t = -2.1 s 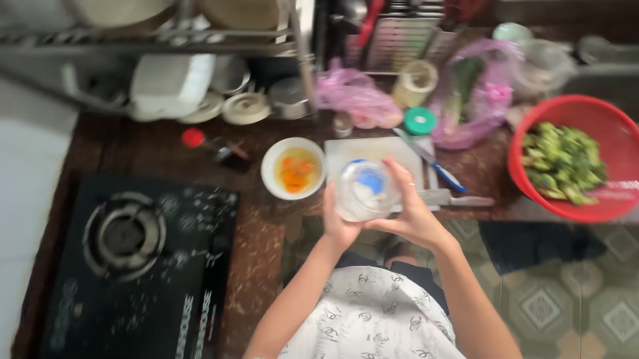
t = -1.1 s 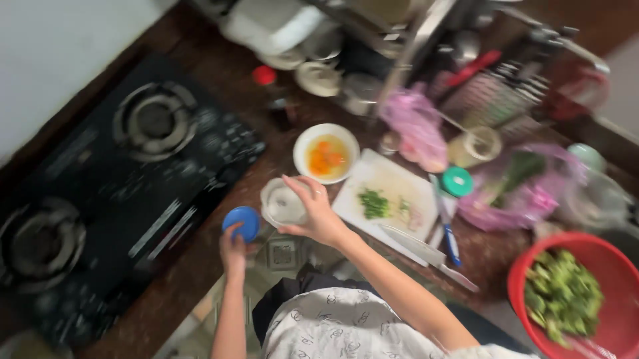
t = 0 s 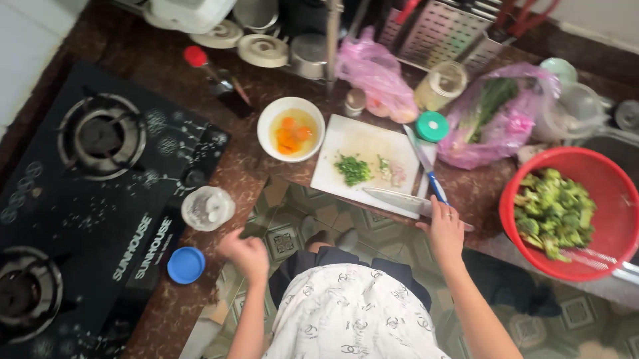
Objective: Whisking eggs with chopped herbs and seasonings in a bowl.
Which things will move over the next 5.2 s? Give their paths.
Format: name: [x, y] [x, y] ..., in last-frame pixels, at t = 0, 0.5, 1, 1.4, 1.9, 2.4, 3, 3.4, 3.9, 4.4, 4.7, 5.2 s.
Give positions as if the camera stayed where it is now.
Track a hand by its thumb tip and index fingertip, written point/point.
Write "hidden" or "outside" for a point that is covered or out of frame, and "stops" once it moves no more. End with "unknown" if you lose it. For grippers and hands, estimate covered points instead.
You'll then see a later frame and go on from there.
large steel chef's knife: [415, 206] [424, 204] [389, 202] [381, 198] [373, 204] [353, 194] [317, 160] [300, 150] [292, 161] [294, 169] [343, 182] [353, 183]
chopped green herbs: [352, 169] [352, 169] [352, 169] [352, 169] [351, 171] [347, 165] [301, 131] [283, 140] stops
left hand: [248, 240]/[239, 228] [322, 200]/[323, 188] [338, 166]/[340, 151] [338, 165]/[336, 151] [337, 166]/[335, 150] [351, 165]/[347, 154] [306, 124]/[302, 112] [266, 122]/[268, 117] [285, 133]/[277, 113] [281, 121]/[277, 105] [281, 123]/[275, 126] [270, 133]/[278, 107]
right hand: [418, 225]/[434, 198] [432, 221]/[429, 197] [389, 230]/[392, 215] [378, 225]/[384, 211] [375, 230]/[380, 214] [351, 223]/[355, 207] [324, 196]/[328, 176] [314, 174]/[314, 158] [308, 178]/[301, 164] [309, 189]/[308, 173] [356, 202]/[357, 187] [366, 202]/[366, 186]

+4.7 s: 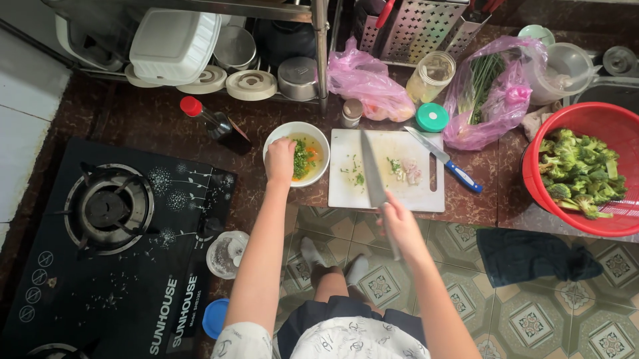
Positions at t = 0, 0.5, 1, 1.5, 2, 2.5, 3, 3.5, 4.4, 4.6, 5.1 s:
large steel chef's knife: [375, 189] [387, 188] [400, 201] [388, 214] [369, 187] [352, 180] [383, 185] [365, 207] stops
small spice shaker with brown lid: [351, 113] [351, 113] [351, 113] [351, 113] [351, 113] [351, 113] [351, 113] [351, 113] [347, 150] [326, 156] [335, 179]
left hand: [293, 142]/[288, 147] [283, 154]/[287, 127] [299, 154]/[306, 132] [363, 183]/[354, 163] [350, 160]/[350, 147] [292, 156]/[293, 142] [288, 171]/[299, 149] [296, 181]/[299, 159] [312, 177]/[300, 151] [332, 176]/[310, 140] [345, 195]/[330, 167]
right hand: [386, 206]/[383, 190] [396, 204]/[391, 187] [402, 223]/[400, 206] [386, 237]/[387, 219] [364, 221]/[364, 203] [356, 207]/[354, 186] [391, 209]/[381, 189] [361, 155]/[372, 136] [346, 164]/[357, 136] [325, 174]/[335, 137] [340, 197]/[337, 160]

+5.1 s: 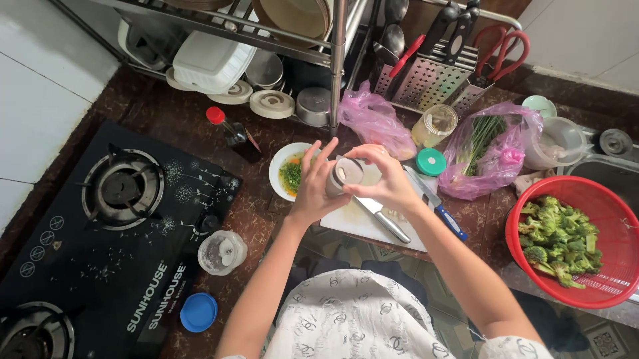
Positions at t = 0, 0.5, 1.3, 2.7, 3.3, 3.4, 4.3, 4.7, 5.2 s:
small spice shaker with brown lid: [345, 175] [355, 200] [307, 162] [309, 164] [351, 157] [385, 168] [476, 249] [474, 244] [469, 236]
left hand: [351, 193]/[342, 165] [356, 226]/[364, 188] [280, 199]/[265, 177] [280, 197]/[265, 195] [291, 196]/[275, 185] [291, 196]/[275, 185] [286, 200]/[280, 187] [285, 197]/[282, 187] [284, 192]/[282, 187]
right hand: [347, 190]/[349, 157] [379, 227]/[350, 185] [317, 173]/[295, 158] [309, 179]/[301, 155] [343, 169]/[357, 143] [380, 176]/[404, 157] [460, 243]/[499, 250] [476, 201]/[492, 200] outside

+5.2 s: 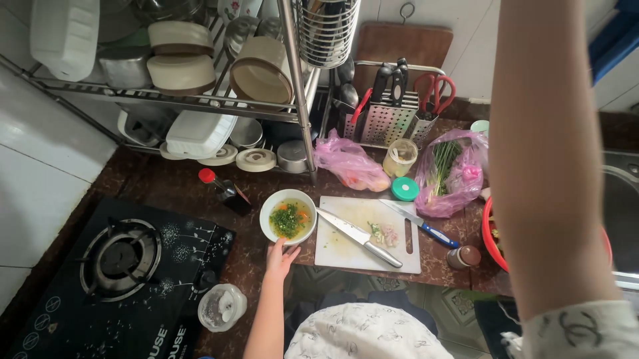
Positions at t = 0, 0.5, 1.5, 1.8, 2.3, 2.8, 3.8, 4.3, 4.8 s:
pair of long wooden chopsticks: hidden hidden [396, 204] [358, 229] [420, 226] [444, 230] [510, 116] [361, 141] [349, 144]
left hand: [284, 239]/[283, 234] [287, 239]/[283, 234] [351, 261]/[349, 260] [358, 251]/[356, 269] [294, 210]/[301, 206] [298, 217]/[301, 196] [340, 189]/[339, 208] [332, 180]/[338, 182] [338, 195]/[338, 200]
right hand: [528, 3]/outside [512, 122]/[508, 119] [428, 182]/[416, 178] [347, 226]/[357, 210] [410, 203]/[401, 206] [437, 204]/[423, 208] [563, 109]/[552, 113] [353, 128]/[345, 134] [336, 127]/[331, 136]

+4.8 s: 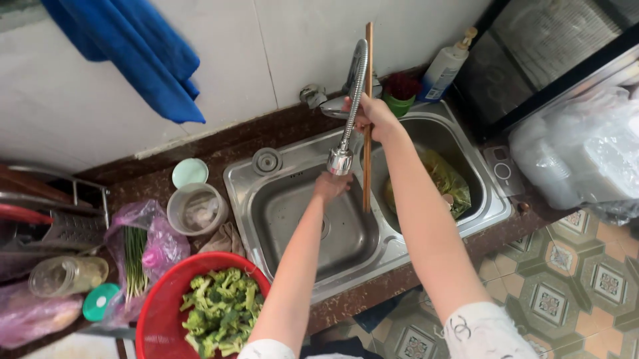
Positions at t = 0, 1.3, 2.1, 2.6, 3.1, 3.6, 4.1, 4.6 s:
chopped green herbs: [266, 274] [266, 274] [266, 274] [266, 274] [266, 274] [304, 209] [269, 245] [295, 289]
white bowl of eggs: [284, 219] [284, 219] [284, 219] [284, 219] [328, 196] [322, 192] [312, 198] [330, 212]
pair of long wooden chopsticks: [368, 120] [571, 311] [436, 241] [379, 212] [383, 227] [392, 227] [416, 237] [446, 265]
blue towel: [135, 55] [321, 82] hidden hidden hidden hidden hidden hidden
left hand: [346, 174]/[345, 178] [301, 42]/[298, 46] [316, 210]/[310, 187] [317, 194]/[304, 185] [324, 206]/[316, 198] [309, 189]/[307, 184] [297, 177]/[298, 168] [306, 177]/[308, 167]
right hand: [354, 93]/[346, 105] [625, 301]/[571, 298] [573, 342]/[542, 324] [359, 195]/[362, 194] [362, 204]/[362, 207] [372, 213]/[372, 208] [389, 221]/[387, 220] [417, 240]/[413, 242]

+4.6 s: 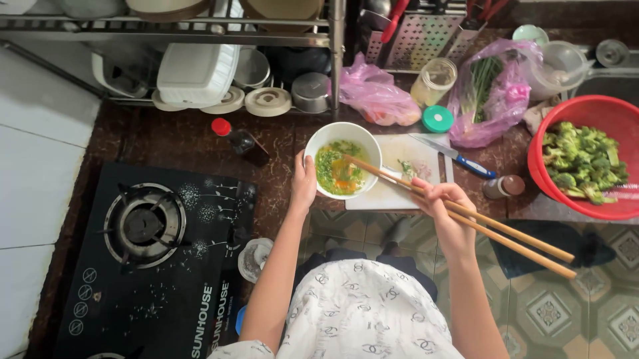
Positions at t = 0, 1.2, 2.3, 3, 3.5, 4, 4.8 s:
chopped green herbs: [336, 167] [353, 178] [357, 174] [346, 176] stops
pair of long wooden chopsticks: [459, 211] [481, 220] [463, 216] [466, 219] [474, 223] [459, 211] [456, 216]
right hand: [428, 194]/[424, 196] [437, 197]/[439, 204] [431, 199]/[431, 207] [425, 200]/[426, 211] stops

